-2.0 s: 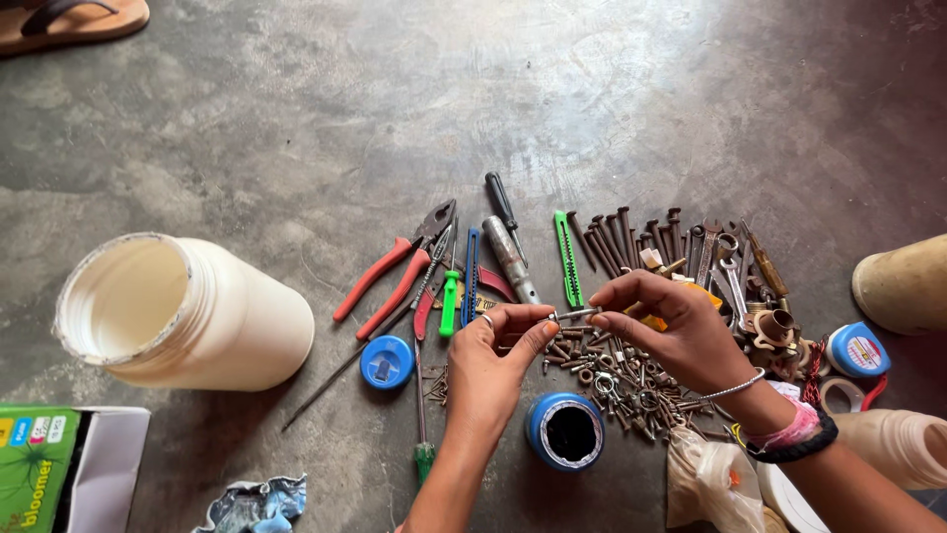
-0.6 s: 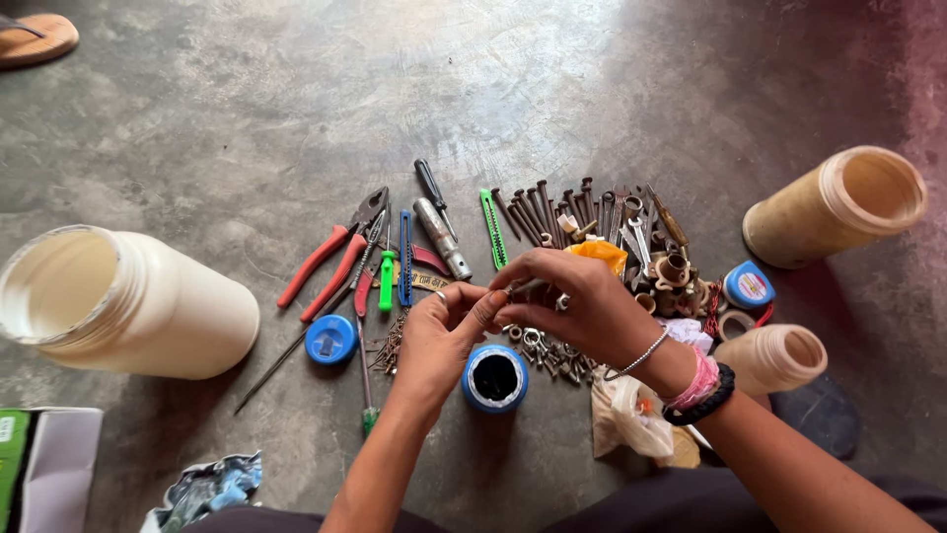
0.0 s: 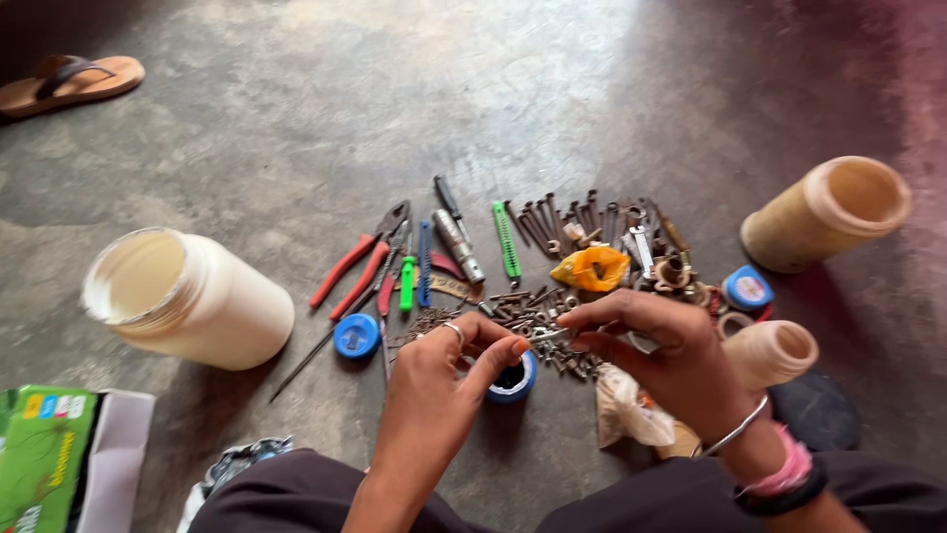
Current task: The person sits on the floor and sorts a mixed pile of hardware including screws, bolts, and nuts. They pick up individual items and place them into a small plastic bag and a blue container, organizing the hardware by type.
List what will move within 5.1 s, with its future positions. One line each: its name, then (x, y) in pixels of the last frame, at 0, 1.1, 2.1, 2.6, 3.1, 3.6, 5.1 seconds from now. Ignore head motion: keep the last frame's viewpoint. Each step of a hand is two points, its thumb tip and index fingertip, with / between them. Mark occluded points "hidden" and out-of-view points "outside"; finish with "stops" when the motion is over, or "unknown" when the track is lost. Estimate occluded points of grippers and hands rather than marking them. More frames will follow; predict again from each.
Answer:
silver bolt with nut: (547, 335) (545, 309) (519, 342) (519, 364) hidden hidden hidden
left hand: (520, 340)/(510, 346) (526, 312)/(528, 307) (514, 354)/(514, 337) (489, 343)/(484, 330) (489, 347)/(485, 342) (489, 345)/(488, 341) (485, 349)/(492, 337)
right hand: (585, 348)/(572, 319) (558, 311)/(559, 299) (530, 344)/(520, 329) (523, 364)/(515, 353) (523, 372)/(524, 359) (522, 376)/(520, 363) (576, 300)/(586, 298)

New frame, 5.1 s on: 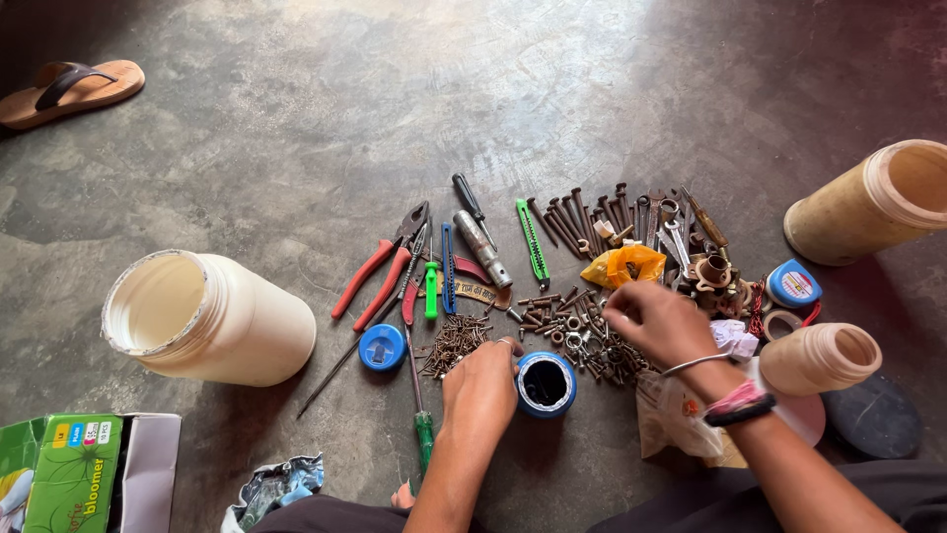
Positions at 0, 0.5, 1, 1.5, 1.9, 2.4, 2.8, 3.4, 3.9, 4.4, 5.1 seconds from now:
small bunch of dark bolts: hidden hidden hidden hidden hidden hidden hidden hidden hidden (530, 267) (508, 242)
left hand: (510, 366)/(516, 353) (509, 364)/(514, 351) (508, 362)/(512, 350) (477, 295)/(479, 283) (496, 304)/(498, 291) (513, 295)/(514, 287) (518, 296)/(526, 282) (511, 295)/(515, 283) (527, 274)/(534, 274) (516, 253)/(525, 243) (499, 216)/(509, 234)
right hand: (605, 313)/(615, 310) (562, 366)/(560, 351) (564, 341)/(568, 325) (590, 298)/(592, 286) (589, 298)/(590, 288) (582, 301)/(583, 292) (573, 302)/(572, 294) (587, 291)/(576, 272) (563, 292)/(569, 281) (594, 255)/(590, 245) (593, 236)/(593, 211)

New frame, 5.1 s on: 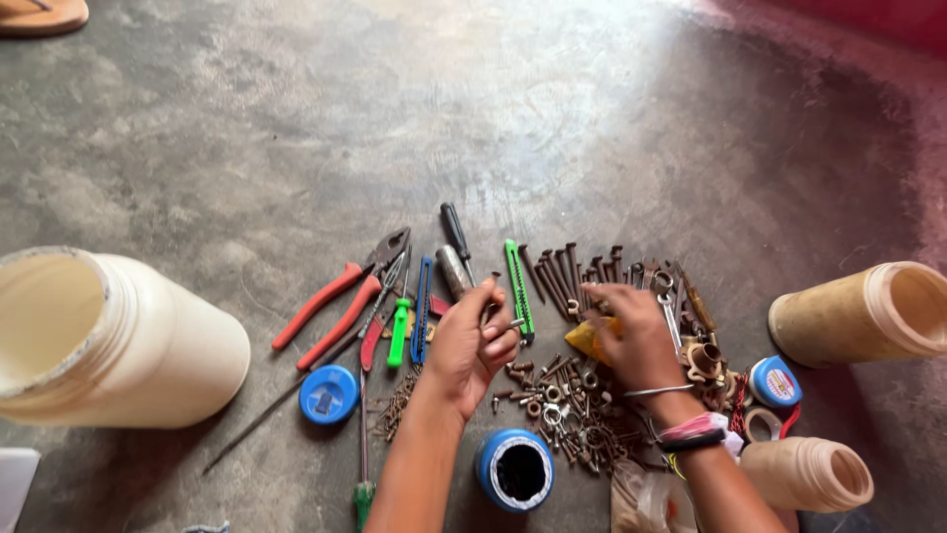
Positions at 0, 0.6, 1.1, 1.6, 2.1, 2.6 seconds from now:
small bunch of dark bolts: (496, 315) (474, 300) (494, 324) (511, 341) hidden hidden
white curved plastic clip: (595, 301) (595, 301) (601, 293) (625, 281) (588, 309) (539, 468)
left hand: (489, 283)/(498, 306) (466, 271)/(477, 290) (494, 288)/(503, 271) (513, 284)/(524, 300) (573, 303)/(590, 316) (516, 450)/(507, 453)
right hand: (586, 316)/(589, 288) (654, 276)/(653, 273) (602, 302)/(611, 289) (648, 283)/(632, 293) (626, 317)/(604, 312) (768, 485)/(772, 465)

